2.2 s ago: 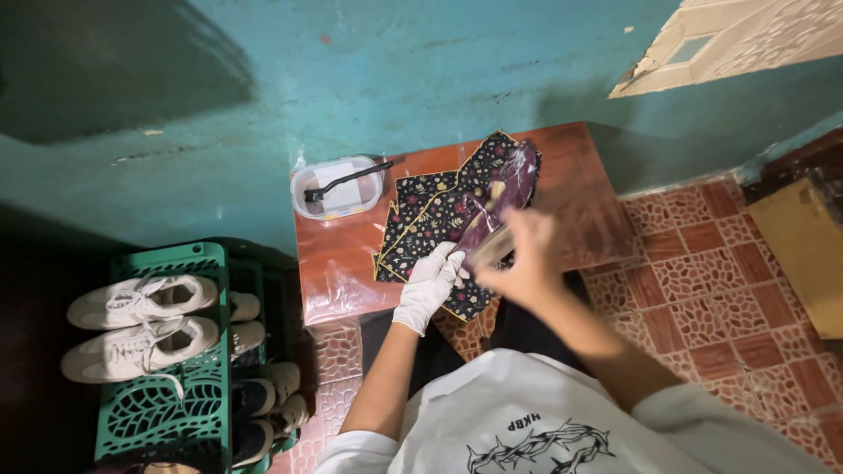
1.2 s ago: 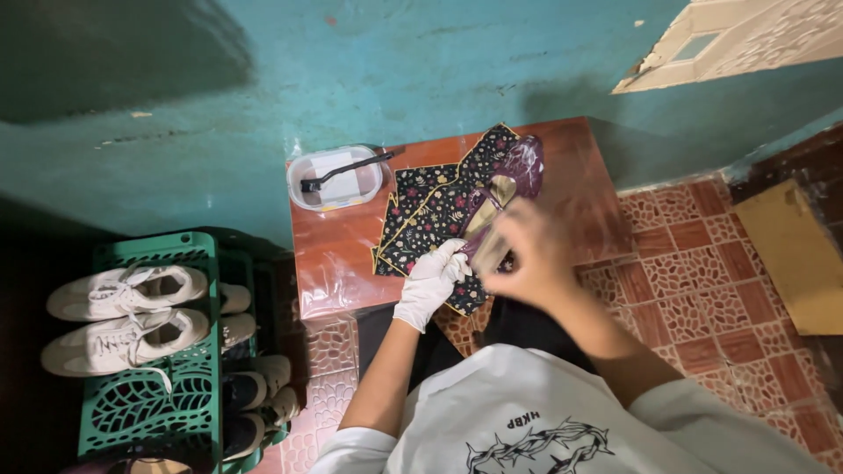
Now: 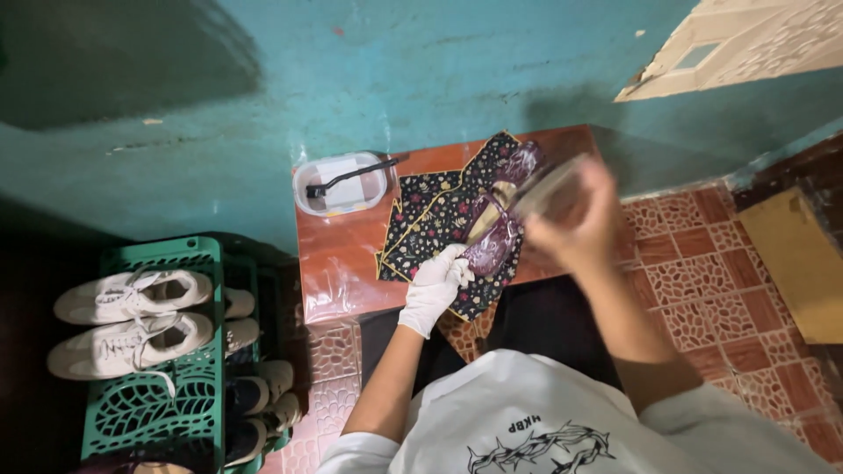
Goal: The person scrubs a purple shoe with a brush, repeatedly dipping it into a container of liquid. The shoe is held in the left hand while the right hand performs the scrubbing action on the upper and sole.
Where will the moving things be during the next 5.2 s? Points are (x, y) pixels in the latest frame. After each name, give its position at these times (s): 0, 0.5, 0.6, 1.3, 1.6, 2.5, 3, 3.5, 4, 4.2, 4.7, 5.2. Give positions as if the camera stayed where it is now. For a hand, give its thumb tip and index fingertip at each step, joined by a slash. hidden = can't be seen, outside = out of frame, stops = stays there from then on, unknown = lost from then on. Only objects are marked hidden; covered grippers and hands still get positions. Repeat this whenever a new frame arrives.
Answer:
purple strap shoe: (502, 208) (507, 195) (509, 194) (504, 201) (506, 196) (500, 202) (504, 212) (503, 210) (496, 216) (481, 230) (484, 214) (486, 215)
wooden shoe brush: (549, 188) (482, 246) (480, 250) (498, 229) (495, 234) (503, 224) (537, 184) (540, 200) (552, 172) (531, 180) (545, 171) (560, 150)
left hand: (463, 262)/(475, 255) (461, 266)/(472, 255) (456, 267)/(469, 252) (461, 268)/(475, 258) (462, 267)/(475, 259) (463, 272)/(476, 263) (466, 267)/(478, 261) (470, 265)/(476, 265) (469, 261)/(467, 262) (441, 258)/(445, 259) (433, 240)/(438, 253) (434, 243)/(440, 258)
right hand: (527, 224)/(588, 167) (476, 273)/(474, 221) (473, 275)/(476, 225) (485, 268)/(492, 211) (488, 260)/(487, 206) (496, 252)/(500, 195) (524, 205)/(549, 154) (529, 232)/(552, 172) (535, 197)/(576, 149) (515, 201)/(547, 145) (533, 189)/(572, 141) (539, 162)/(585, 126)

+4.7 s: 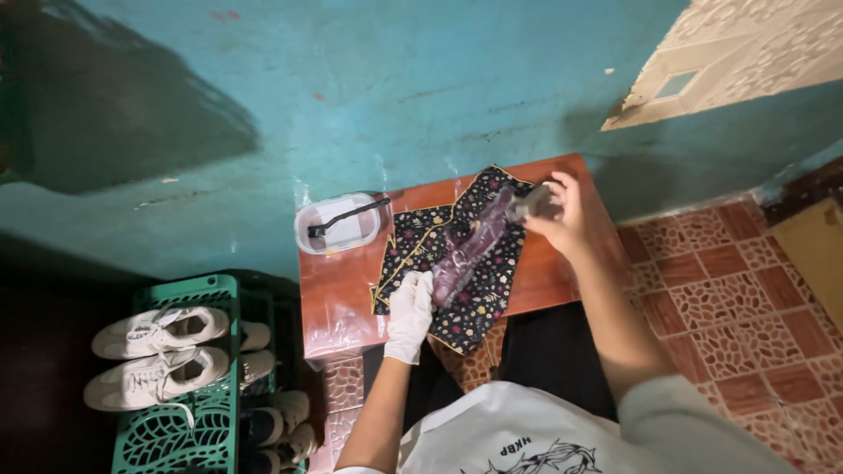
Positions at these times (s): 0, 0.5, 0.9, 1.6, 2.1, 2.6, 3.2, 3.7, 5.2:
wooden shoe brush: (531, 203) (544, 182) (518, 189) (494, 246) (499, 265) (473, 301) (471, 306) (494, 270) (483, 278)
left hand: (424, 273)/(430, 286) (426, 276)/(432, 291) (426, 275)/(433, 290) (425, 272)/(432, 283) (430, 277)/(433, 286) (431, 278)/(434, 285) (432, 281)/(436, 287) (433, 297)/(428, 269) (455, 301)/(428, 264)
right hand: (520, 221)/(556, 172) (524, 194)/(567, 157) (508, 202)/(543, 160) (483, 270)/(497, 222) (485, 289)/(505, 238) (464, 326)/(470, 274) (462, 337)/(465, 285) (481, 291)/(503, 243) (470, 305)/(486, 277)

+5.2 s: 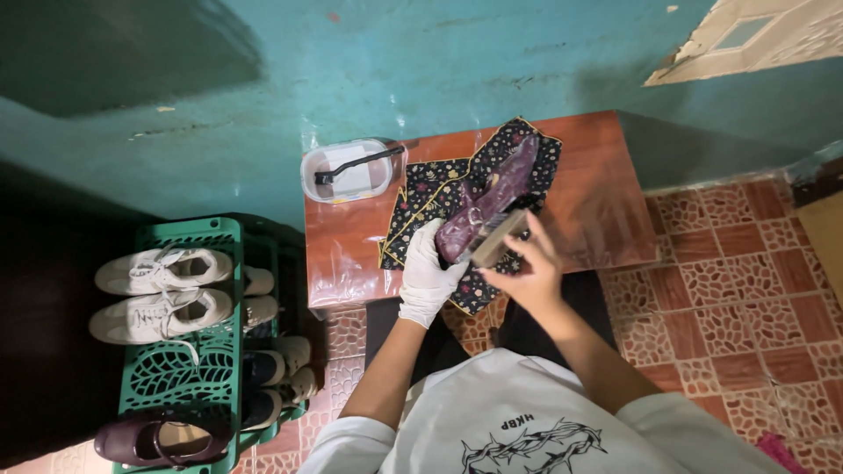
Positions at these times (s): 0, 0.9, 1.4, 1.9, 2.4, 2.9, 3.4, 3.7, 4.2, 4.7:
purple strap shoe: (489, 199) (486, 196) (485, 196) (484, 196) (483, 196) (477, 183) stops
wooden shoe brush: (499, 238) (505, 232) (472, 265) (506, 225) (490, 234) (506, 196) (468, 228) (486, 211) (517, 197) (521, 181)
left hand: (467, 261)/(441, 220) (464, 258)/(440, 221) (463, 256)/(440, 221) (464, 259)/(440, 223) (462, 257)/(440, 223) (458, 236)/(438, 205) (463, 238)/(442, 203) (462, 242)/(443, 210) (460, 242)/(440, 211) (461, 240)/(435, 209)
right hand: (483, 266)/(503, 238) (489, 252)/(510, 228) (458, 296)/(471, 270) (487, 251)/(507, 226) (473, 260)/(489, 237) (485, 219)/(509, 198) (454, 255)/(464, 236) (466, 226)/(478, 209) (498, 212)/(513, 197) (504, 202)/(525, 176)

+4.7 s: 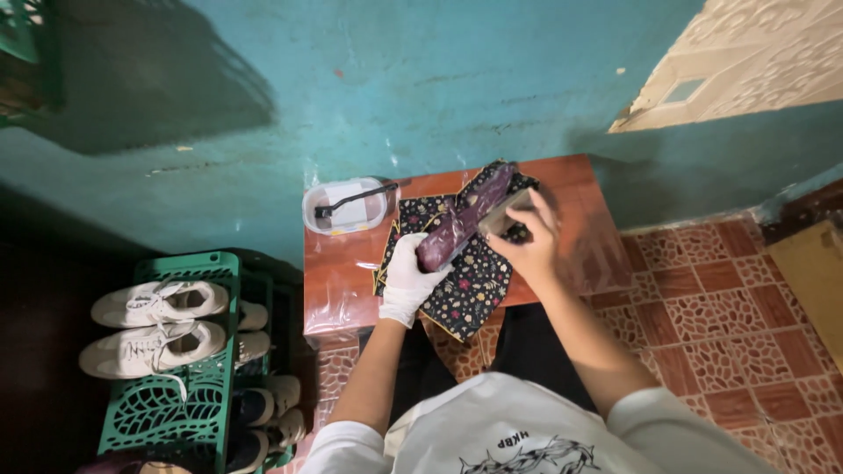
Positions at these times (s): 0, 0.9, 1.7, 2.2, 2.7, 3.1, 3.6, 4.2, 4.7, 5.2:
purple strap shoe: (464, 219) (474, 222) (483, 227) (485, 227) (468, 221) (469, 225) (472, 221) stops
wooden shoe brush: (504, 213) (526, 195) (524, 200) (539, 213) (478, 240) (532, 193) (481, 256) (491, 232) (473, 238) (487, 241)
left hand: (452, 268)/(427, 240) (466, 279)/(458, 261) (475, 285)/(477, 288) (477, 288)/(480, 288) (453, 276)/(450, 263) (464, 281)/(446, 250) (460, 287)/(450, 241) (462, 279)/(476, 266) (465, 284)/(469, 263) (485, 284)/(498, 275)
right hand: (491, 232)/(508, 208) (504, 206)/(523, 190) (514, 212)/(530, 197) (519, 225)/(535, 210) (468, 262)/(478, 237) (509, 211)/(534, 190) (469, 285)/(488, 257) (486, 261)/(506, 210) (477, 271)/(466, 236) (497, 272)/(484, 251)

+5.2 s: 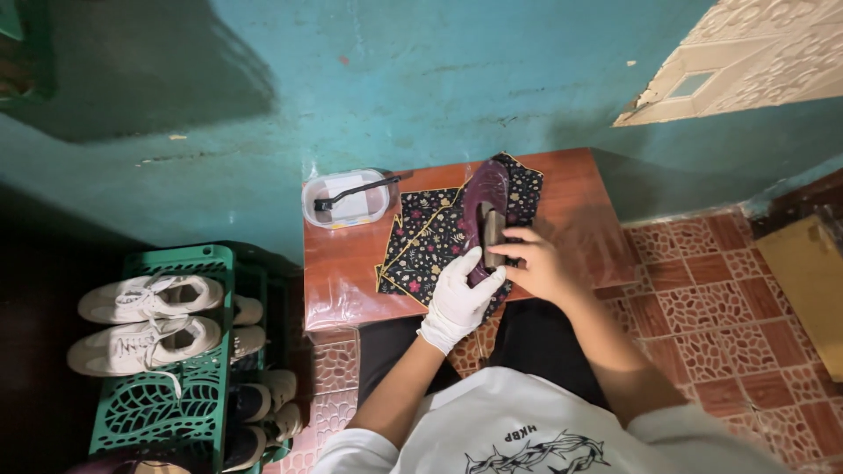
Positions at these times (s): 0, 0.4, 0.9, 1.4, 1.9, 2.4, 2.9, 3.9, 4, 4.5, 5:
purple strap shoe: (485, 219) (490, 220) (485, 220) (482, 219) (484, 220) (482, 214) (482, 215) (486, 208) (485, 208) (499, 209) (511, 213)
wooden shoe brush: (494, 237) (498, 239) (489, 230) (486, 224) (490, 233) (483, 230) (483, 229) (489, 226) (493, 221) (507, 229) (518, 230)
left hand: (492, 280)/(507, 272) (497, 278)/(504, 270) (492, 286)/(505, 279) (492, 287)/(506, 279) (492, 288)/(509, 282) (488, 286)/(503, 280) (491, 284)/(499, 280) (499, 281)/(500, 276) (507, 276)/(506, 280) (510, 276)/(518, 283) (514, 277)/(520, 287)
right hand: (503, 268)/(491, 246) (491, 252)/(505, 235) (483, 246)/(485, 227) (484, 241)/(482, 222) (495, 235)/(485, 207) (484, 241)/(476, 228) (488, 242)/(478, 235) (498, 254)/(479, 237) (498, 242)/(481, 226) (513, 245)/(499, 234) (516, 247)/(506, 232)

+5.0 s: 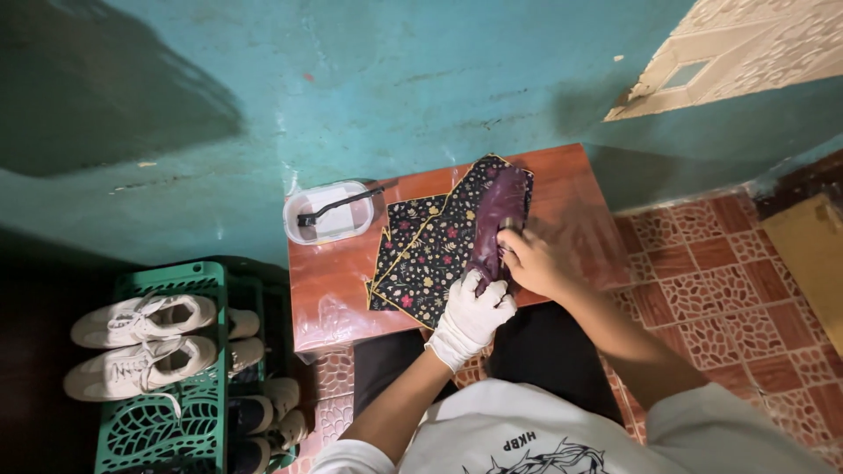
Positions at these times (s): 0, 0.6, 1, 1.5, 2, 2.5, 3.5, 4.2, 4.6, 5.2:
right hand: (506, 253)/(495, 239) (500, 242)/(519, 247) (493, 235)/(509, 243) (496, 240)/(508, 253) (492, 261)/(505, 250) (496, 253)/(509, 241) (504, 244)/(511, 245) (503, 244)/(517, 234) (507, 242)/(512, 222) (506, 255)/(508, 227)

